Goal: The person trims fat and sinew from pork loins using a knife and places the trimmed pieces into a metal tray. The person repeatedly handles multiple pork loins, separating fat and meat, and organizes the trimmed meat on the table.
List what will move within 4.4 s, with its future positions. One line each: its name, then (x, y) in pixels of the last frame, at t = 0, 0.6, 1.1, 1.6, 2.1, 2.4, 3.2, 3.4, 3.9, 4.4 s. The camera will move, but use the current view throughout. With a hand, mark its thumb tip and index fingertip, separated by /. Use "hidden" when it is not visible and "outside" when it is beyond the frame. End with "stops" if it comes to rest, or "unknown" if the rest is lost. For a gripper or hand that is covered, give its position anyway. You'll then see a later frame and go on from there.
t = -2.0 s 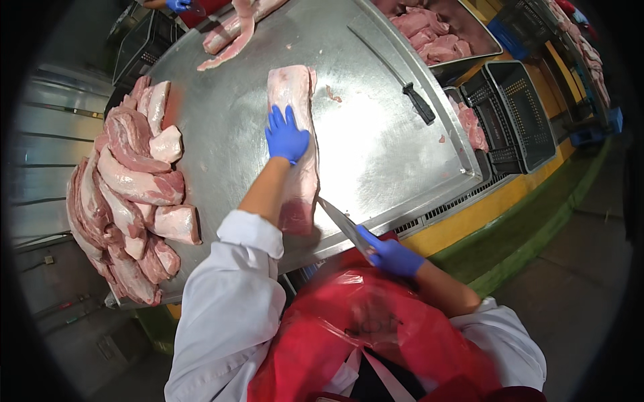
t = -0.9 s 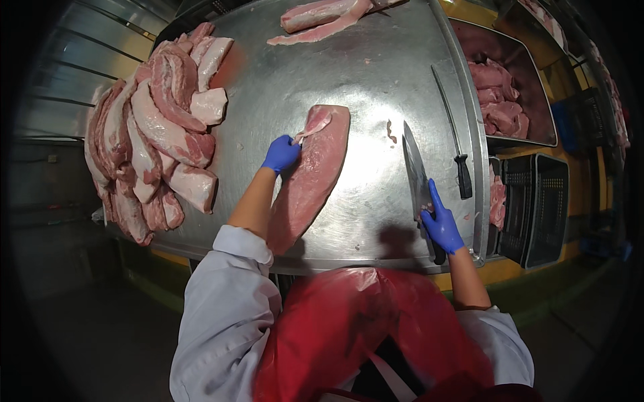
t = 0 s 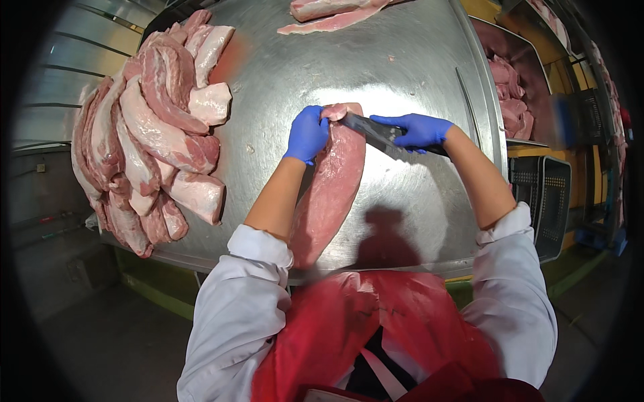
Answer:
large knife with black handle: (387, 137) (347, 130) (380, 150) (378, 167) (337, 193) (387, 245) (309, 224) (340, 263) (294, 263) (343, 247)
strip of pink meat trimming: (333, 115) (325, 119) (321, 135) (319, 138) (300, 139) (239, 198) (239, 219) (278, 227) (248, 264) (226, 317)
left hand: (325, 116)/(324, 115) (323, 117)/(321, 111) (314, 113)/(311, 112) (318, 112)/(314, 111) (279, 97)/(280, 93) (196, 186)/(189, 182) (288, 212)/(286, 208) (271, 219)/(271, 216) (232, 258)/(231, 254) (205, 323)/(200, 320)
right hand: (392, 139)/(366, 117) (366, 135)/(338, 123) (403, 156)/(371, 141) (392, 174)/(361, 154) (354, 203)/(329, 178) (406, 253)/(380, 229) (312, 229)/(300, 202) (336, 263)/(317, 239) (298, 266)/(277, 243) (363, 259)/(340, 230)

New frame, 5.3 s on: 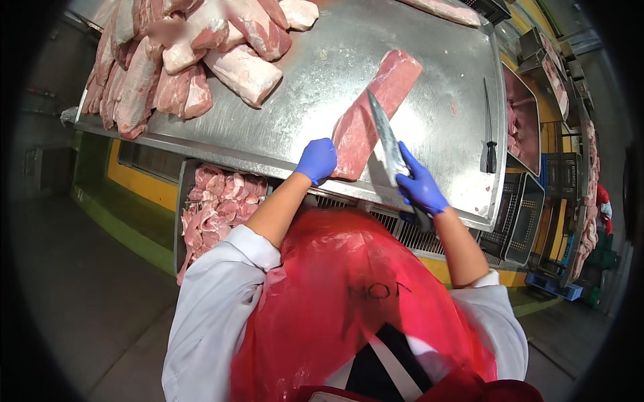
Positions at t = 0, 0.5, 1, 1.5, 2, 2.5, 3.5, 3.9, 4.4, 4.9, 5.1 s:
large knife with black handle: (395, 159) (377, 188) (362, 191) (395, 166) (344, 163) (336, 173) (357, 161) (345, 188) (351, 188) (463, 162) (491, 202)
left hand: (336, 150)/(330, 151) (328, 152)/(327, 152) (322, 161)/(322, 160) (238, 212)/(234, 208) (329, 174)/(327, 170) (331, 183)/(330, 180) (326, 169)/(320, 164) (319, 168)/(319, 166) (242, 169)/(241, 173) (349, 165)/(346, 143) (420, 175)/(419, 155)
right hand: (399, 179)/(401, 145) (383, 195)/(369, 168) (374, 201)/(352, 177) (404, 194)/(404, 162) (357, 191)/(356, 157) (349, 199)/(344, 168) (362, 189)/(369, 158) (353, 212)/(354, 180) (361, 211)/(366, 179) (456, 194)/(467, 173) (483, 219)/(496, 207)

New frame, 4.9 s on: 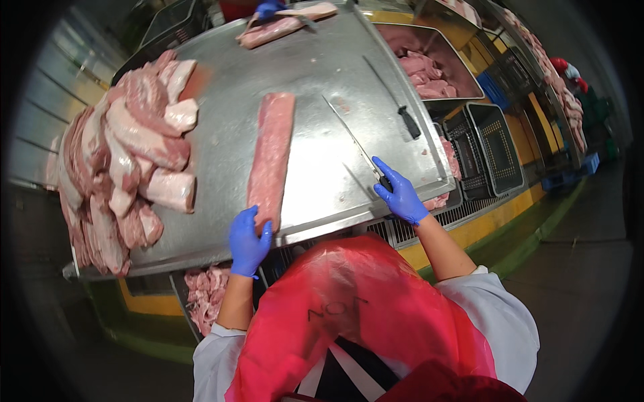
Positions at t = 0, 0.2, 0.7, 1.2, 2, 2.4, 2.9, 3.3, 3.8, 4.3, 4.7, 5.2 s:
large knife with black handle: (365, 155) (427, 165) (457, 175) (409, 150) (313, 132) (319, 115) (369, 145) (398, 152) (368, 150) (387, 173) (380, 129) (455, 140)
honing steel with black handle: (395, 100) (395, 100) (387, 99) (360, 142) (362, 134) (362, 134) (362, 134) (357, 139) (371, 162) (369, 164) (356, 159) (349, 124)
left hand: (268, 224)/(255, 209) (339, 191)/(330, 174) (409, 138)/(400, 135) (355, 184)/(350, 165) (338, 163)/(324, 131) (337, 143)/(325, 114) (401, 184)/(398, 153) (353, 170)/(344, 164) (369, 199)/(363, 197) (366, 203)/(356, 198) (361, 194)/(365, 201) (353, 180)/(347, 181)
right hand: (377, 187)/(376, 161) (430, 187)/(435, 167) (455, 191)/(456, 194) (418, 170)/(414, 149) (345, 150)/(330, 135) (345, 132)/(333, 114) (387, 158)/(381, 155) (410, 166)/(404, 139) (379, 158)/(369, 139) (404, 180)/(388, 161) (383, 147)/(378, 128) (453, 144)/(449, 131)

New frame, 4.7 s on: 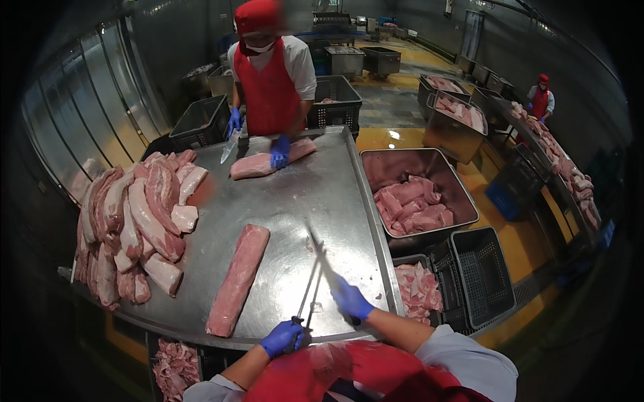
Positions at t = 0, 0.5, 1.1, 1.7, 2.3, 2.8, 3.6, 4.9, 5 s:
large knife with black handle: (330, 273) (413, 283) (370, 301) (401, 248) (363, 215) (363, 236) (418, 296) (331, 279) (320, 277)
honing steel with black handle: (305, 296) (286, 273) (312, 293) (334, 248) (338, 242) (342, 237) stops
left hand: (303, 327)/(306, 333) (277, 318)/(275, 318) (287, 321)/(282, 313) (335, 270)/(329, 266) (361, 310)/(382, 248) (291, 158)/(291, 111) (315, 334)/(327, 319) (124, 315)/(120, 312) (107, 292)/(102, 289)
right hand: (330, 291)/(329, 272) (410, 287)/(406, 274) (376, 311)/(378, 311) (401, 274)/(396, 270) (370, 236)/(359, 226) (365, 246)/(358, 243) (416, 312)/(415, 307) (337, 295)/(336, 295) (325, 294)/(324, 293)

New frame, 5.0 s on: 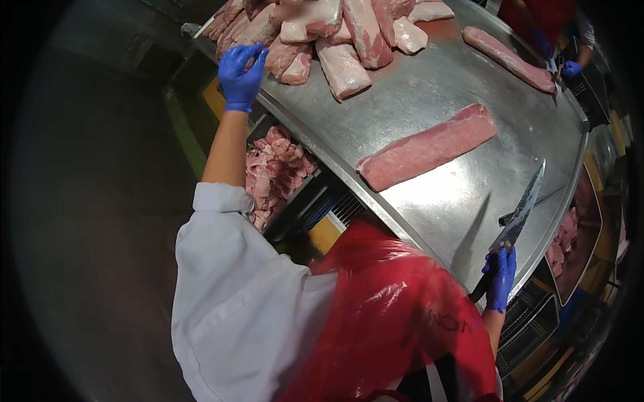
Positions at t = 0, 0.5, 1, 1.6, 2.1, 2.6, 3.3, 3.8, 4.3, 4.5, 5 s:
large knife with black handle: (512, 231) (504, 252) (478, 297) (494, 202) (505, 213) (474, 232) (461, 223) (447, 190) (431, 167) (425, 165) (412, 158)
long pork loin: (430, 148) (437, 147) (445, 128) (427, 159) (428, 153) (426, 151) stops
long thin strip of fat and sinew: hidden hidden hidden hidden hidden hidden (480, 169) (492, 163) (471, 162) (465, 150) (447, 126)
left hand: (267, 52)/(262, 46) (441, 161)/(438, 114) (439, 123)/(451, 125) (450, 210)/(460, 201) (474, 187)/(474, 184) (477, 180)/(479, 177) (495, 164)/(492, 163) (516, 160)/(512, 159) (530, 172)/(526, 171) (535, 162)/(530, 162) (535, 109)/(530, 113)
right hand: (502, 250)/(498, 245) (492, 262)/(491, 259) (465, 299)/(465, 297) (487, 214)/(497, 204) (499, 220)/(508, 213) (474, 238)/(483, 217) (462, 228)/(470, 202) (448, 189)/(460, 171) (422, 180)/(438, 167) (420, 174)/(436, 163) (409, 173)/(422, 159)

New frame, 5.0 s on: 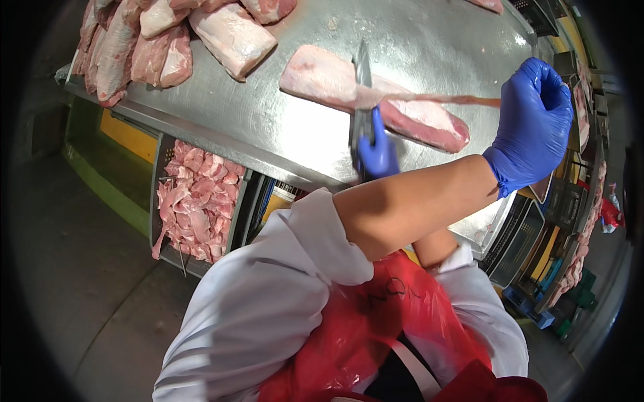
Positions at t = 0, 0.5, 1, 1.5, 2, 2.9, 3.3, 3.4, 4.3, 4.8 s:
large knife with black handle: (360, 121) (344, 120) (426, 167) (363, 100) (342, 89) (312, 106) (318, 138) (353, 127) (444, 166) (438, 159)
long pork loin: (374, 99) (374, 99) (374, 99) (374, 99) (374, 99) (374, 99) (374, 99) (374, 99) (379, 124) (384, 125)
long thin strip of fat and sinew: (433, 98) (420, 80) (318, 86) (305, 98) (290, 116) (324, 76) (539, 192) (557, 236) hidden hidden
right hand: (364, 142)/(372, 118) (343, 134)/(345, 115) (420, 182)/(437, 150) (368, 117)/(384, 85) (341, 109)/(355, 77) (315, 113)/(306, 113) (322, 171)/(326, 130) (351, 158)/(360, 125) (440, 181)/(456, 153) (434, 172)/(454, 147)

